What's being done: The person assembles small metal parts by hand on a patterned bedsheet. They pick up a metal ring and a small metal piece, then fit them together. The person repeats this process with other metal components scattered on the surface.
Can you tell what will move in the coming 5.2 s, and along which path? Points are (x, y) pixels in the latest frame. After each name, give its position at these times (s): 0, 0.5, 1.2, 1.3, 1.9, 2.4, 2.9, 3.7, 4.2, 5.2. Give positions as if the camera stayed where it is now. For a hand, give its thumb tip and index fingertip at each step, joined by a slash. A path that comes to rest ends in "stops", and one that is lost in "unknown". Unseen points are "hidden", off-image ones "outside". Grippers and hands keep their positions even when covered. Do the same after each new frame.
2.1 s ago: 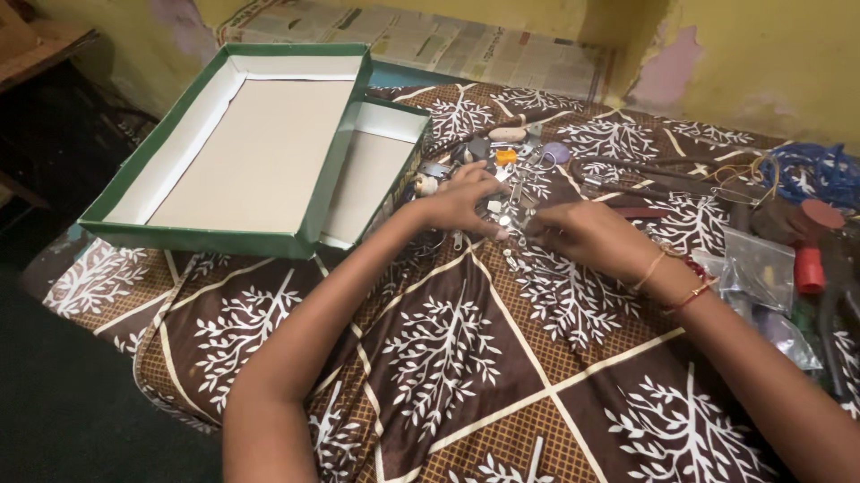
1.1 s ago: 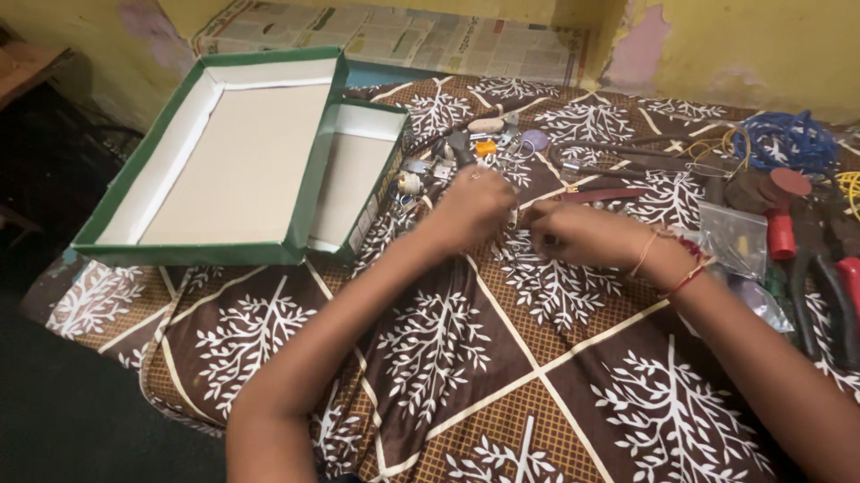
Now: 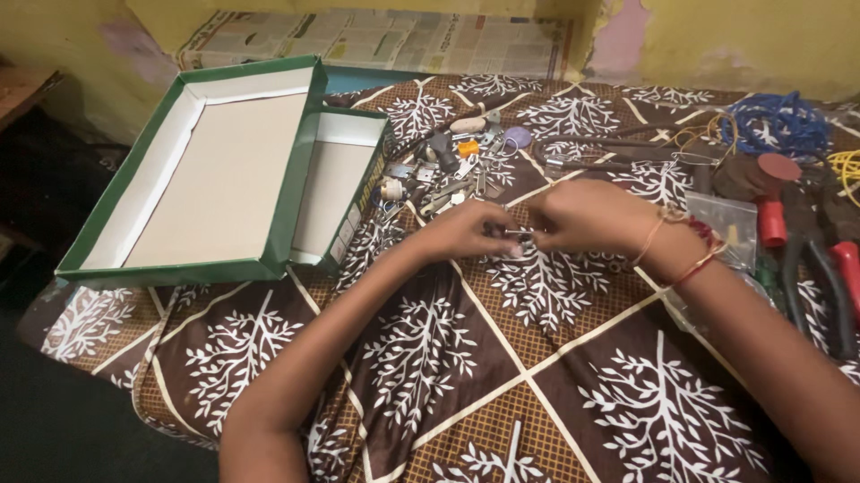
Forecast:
small metal clip: (521, 236) (536, 204) (557, 159) stops
right hand: (539, 241)/(548, 227) (542, 221)/(541, 211) (585, 198)/(577, 189) (589, 199)/(587, 190) (593, 198)/(598, 186) (580, 199)/(598, 196) (587, 188)/(587, 175) (579, 183)/(581, 172) (537, 251)/(532, 238) (574, 188)/(581, 180)

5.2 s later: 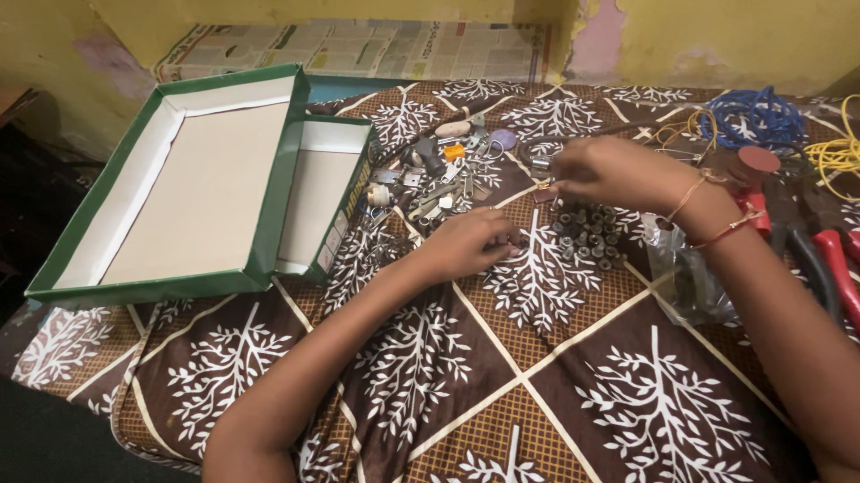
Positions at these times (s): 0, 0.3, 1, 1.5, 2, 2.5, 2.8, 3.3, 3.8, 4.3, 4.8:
left hand: (514, 254)/(513, 244) (511, 251)/(508, 243) (511, 251)/(505, 244) (482, 199)/(475, 196) (451, 175)/(447, 174) (494, 233)/(496, 215) (495, 233)/(497, 223) (486, 218)/(485, 203) (463, 208)/(474, 199) (448, 194)/(450, 182) (483, 217)/(491, 205)
right hand: (558, 190)/(564, 182) (553, 200)/(548, 189) (545, 203)/(547, 189) (537, 198)/(534, 180) (521, 228)/(516, 226) (522, 228)/(518, 220) (540, 197)/(542, 186) (536, 203)/(508, 190) (535, 210)/(505, 198) (499, 239)/(482, 229) (502, 213)/(498, 204)

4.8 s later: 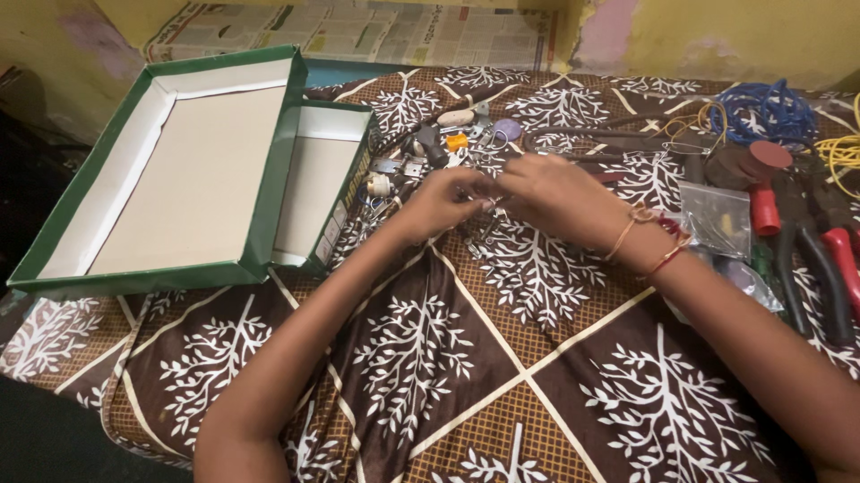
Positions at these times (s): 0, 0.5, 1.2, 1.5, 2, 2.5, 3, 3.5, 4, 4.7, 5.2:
left hand: (487, 207)/(496, 195) (493, 227)/(496, 212) (488, 205)/(485, 203) (484, 194)/(484, 184) (474, 186)/(477, 178) (475, 187)/(479, 180) (480, 192)/(481, 184) (478, 190)/(481, 183) (484, 195)/(482, 190) (487, 206)/(480, 200) (486, 206)/(481, 201)
right hand: (507, 204)/(503, 194) (554, 165)/(525, 122) (540, 170)/(541, 155) (531, 195)/(536, 179) (531, 203)/(542, 194) (555, 207)/(549, 194) (557, 201)/(554, 185) (508, 235)/(492, 225) (561, 199)/(561, 189) (546, 201)/(542, 188) (540, 210)/(525, 208)

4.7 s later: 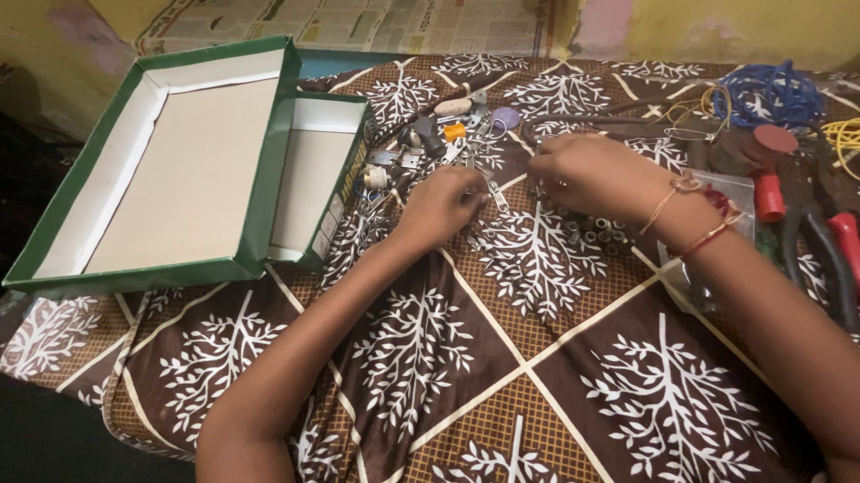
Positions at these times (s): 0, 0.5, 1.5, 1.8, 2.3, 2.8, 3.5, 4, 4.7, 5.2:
left hand: (485, 198)/(479, 192) (485, 198)/(480, 193) (485, 198)/(479, 191) (479, 198)/(484, 187) (498, 218)/(504, 205) (490, 234)/(500, 226) (523, 215)/(517, 205) (518, 180)/(515, 177) (474, 242)/(489, 224) (464, 249)/(474, 236)
right hand: (545, 191)/(541, 178) (539, 201)/(525, 199) (544, 210)/(539, 208) (529, 217)/(528, 212) (536, 202)/(537, 194) (569, 185)/(569, 178) (554, 191)/(556, 177) (533, 220)/(536, 211) (503, 267)/(498, 255) (509, 252)/(516, 240)

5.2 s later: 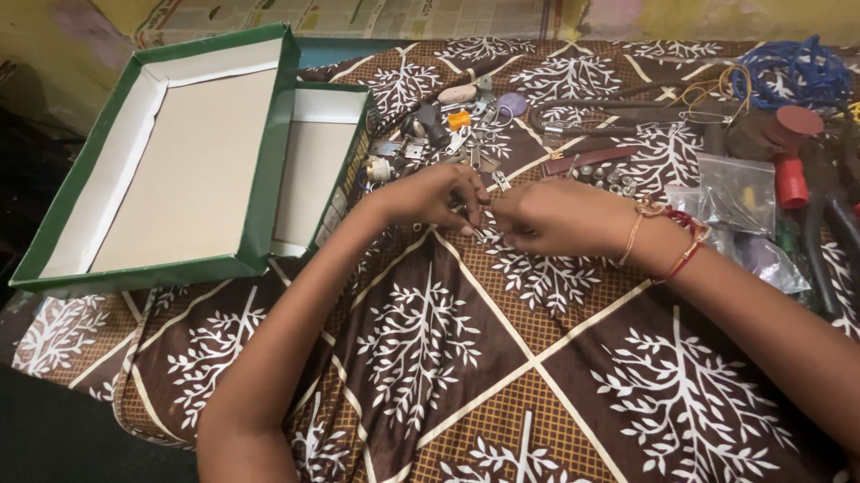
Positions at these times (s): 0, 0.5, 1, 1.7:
left hand: (467, 239)/(477, 226) (503, 214)/(500, 207) (515, 193)/(519, 178) (498, 159)/(510, 150)
right hand: (512, 242)/(520, 229) (548, 203)/(542, 191) (540, 204)/(539, 193) (502, 183)/(512, 172)

